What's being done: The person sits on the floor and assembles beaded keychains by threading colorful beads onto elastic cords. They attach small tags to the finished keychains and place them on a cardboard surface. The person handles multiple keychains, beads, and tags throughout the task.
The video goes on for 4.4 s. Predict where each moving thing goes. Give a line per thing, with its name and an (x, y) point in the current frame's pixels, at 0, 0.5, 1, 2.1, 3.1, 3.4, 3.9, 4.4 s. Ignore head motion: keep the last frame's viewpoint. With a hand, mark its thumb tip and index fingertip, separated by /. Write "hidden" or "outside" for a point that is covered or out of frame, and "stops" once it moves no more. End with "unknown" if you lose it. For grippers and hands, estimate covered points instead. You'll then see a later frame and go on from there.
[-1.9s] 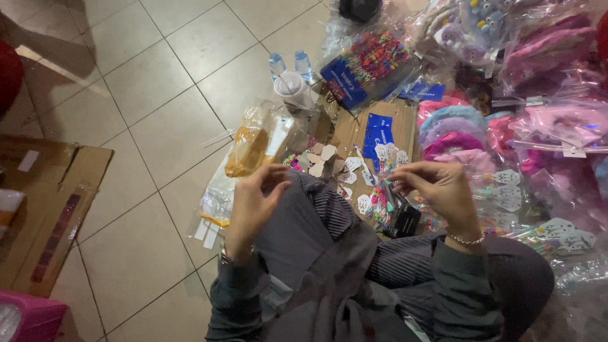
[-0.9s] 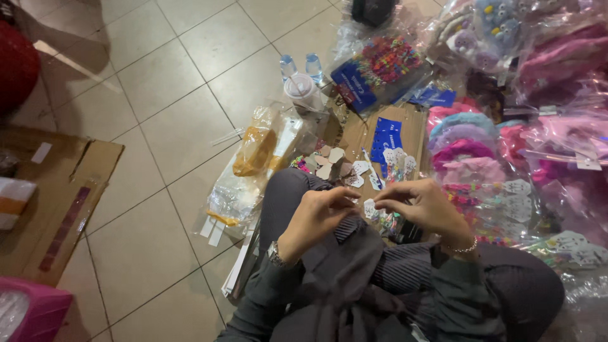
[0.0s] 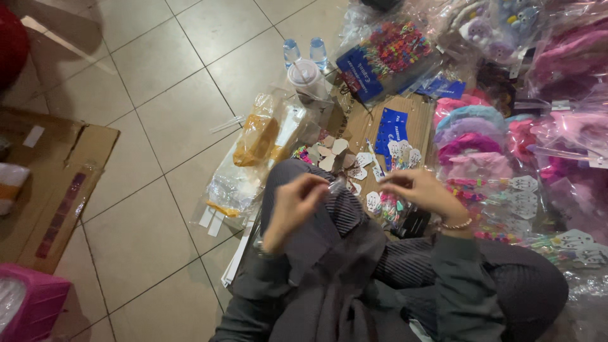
clear plastic sleeve bag: (333, 193) (263, 175) (254, 173) (342, 180) (367, 192) (364, 191) stops
colorful beaded keychain with white card tag: hidden hidden (326, 148) (415, 164) (460, 98) (447, 93) (428, 102) (412, 110)
left hand: (326, 188)/(329, 183) (250, 162)/(254, 161) (239, 156)/(244, 154) (341, 177)/(343, 174) (370, 181)/(369, 174) (367, 179)/(366, 171) stops
right hand: (382, 191)/(380, 187) (330, 157)/(333, 150) (327, 138)/(333, 139) (416, 173)/(422, 145) (438, 116)/(568, 33) (422, 114)/(546, 26) (409, 122)/(521, 31) (395, 130)/(494, 40)

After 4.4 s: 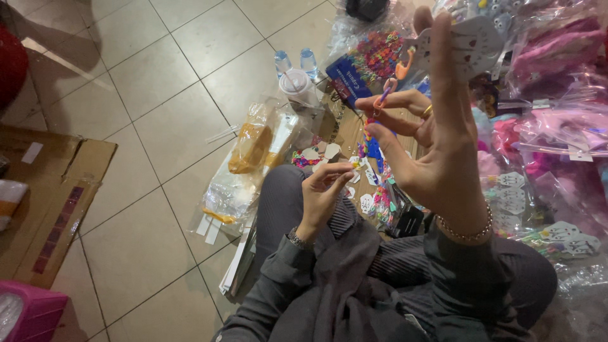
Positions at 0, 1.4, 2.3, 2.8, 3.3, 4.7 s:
clear plastic sleeve bag: (350, 185) (350, 185) (358, 185) (363, 189) (379, 199) (394, 204)
colorful beaded keychain with white card tag: (381, 101) (378, 103) (382, 118) (379, 151) (397, 175) (411, 186)
left hand: (351, 176)/(351, 168) (350, 176)/(350, 168) (356, 176)/(358, 168) (360, 180)/(362, 171) (381, 185)/(379, 178) (399, 191)/(397, 182)
right hand: (369, 121)/(444, 33) (366, 124)/(441, 28) (373, 137)/(430, 55) (377, 169)/(405, 102) (411, 166)/(423, 136) (416, 183)/(437, 142)

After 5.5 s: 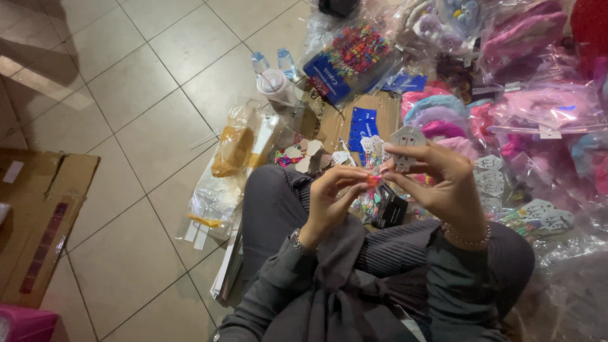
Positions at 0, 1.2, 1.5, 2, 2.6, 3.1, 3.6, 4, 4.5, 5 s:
left hand: (370, 184)/(367, 174) (372, 183)/(369, 176) (376, 186)/(373, 178) (374, 185)/(371, 177) (377, 186)/(372, 169) (379, 186)/(380, 169) (374, 182)/(375, 171) (378, 186)/(371, 179) (380, 184)/(374, 172) (384, 189)/(373, 173)
right hand: (384, 180)/(389, 147) (388, 177)/(385, 147) (389, 174)/(384, 148) (389, 172)/(381, 150) (387, 171)/(388, 132) (386, 176)/(379, 138) (378, 165)/(376, 137) (376, 178)/(364, 150) stops

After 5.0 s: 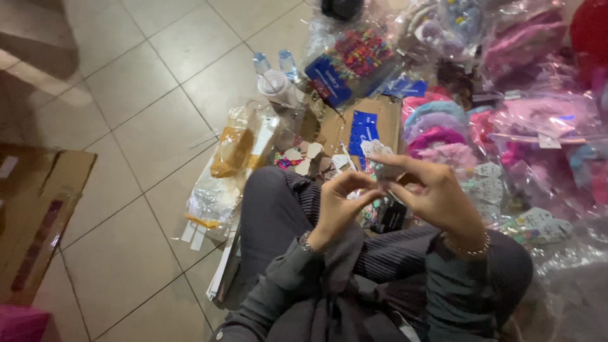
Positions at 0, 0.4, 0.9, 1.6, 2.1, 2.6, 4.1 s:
left hand: (385, 195)/(374, 179) (380, 194)/(375, 176) (382, 193)/(374, 174) (382, 198)/(373, 176) (374, 190)/(379, 187) (381, 194)/(380, 188) (381, 197)/(378, 184)
right hand: (382, 186)/(370, 155) (389, 180)/(383, 149) (385, 182)/(382, 149) (384, 190)/(372, 159) (386, 188)/(380, 149) (381, 190)/(371, 149) (379, 185)/(368, 148)

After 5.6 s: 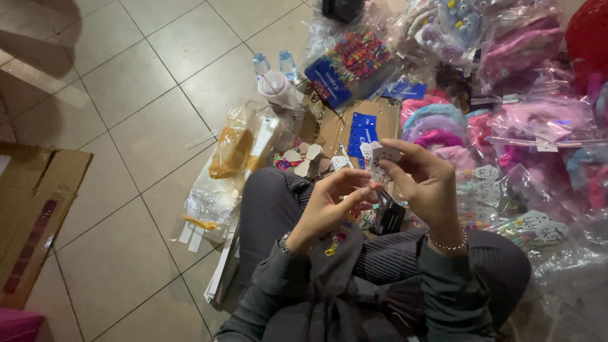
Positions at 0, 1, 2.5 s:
clear plastic sleeve bag: (349, 222) (340, 218) (331, 207)
colorful beaded keychain with white card tag: (362, 201) (351, 200) (337, 192)
left hand: (373, 192)/(375, 174) (363, 185)/(357, 176) (346, 173)/(340, 168)
right hand: (379, 166)/(385, 140) (366, 172)/(366, 144) (371, 170)/(381, 160)

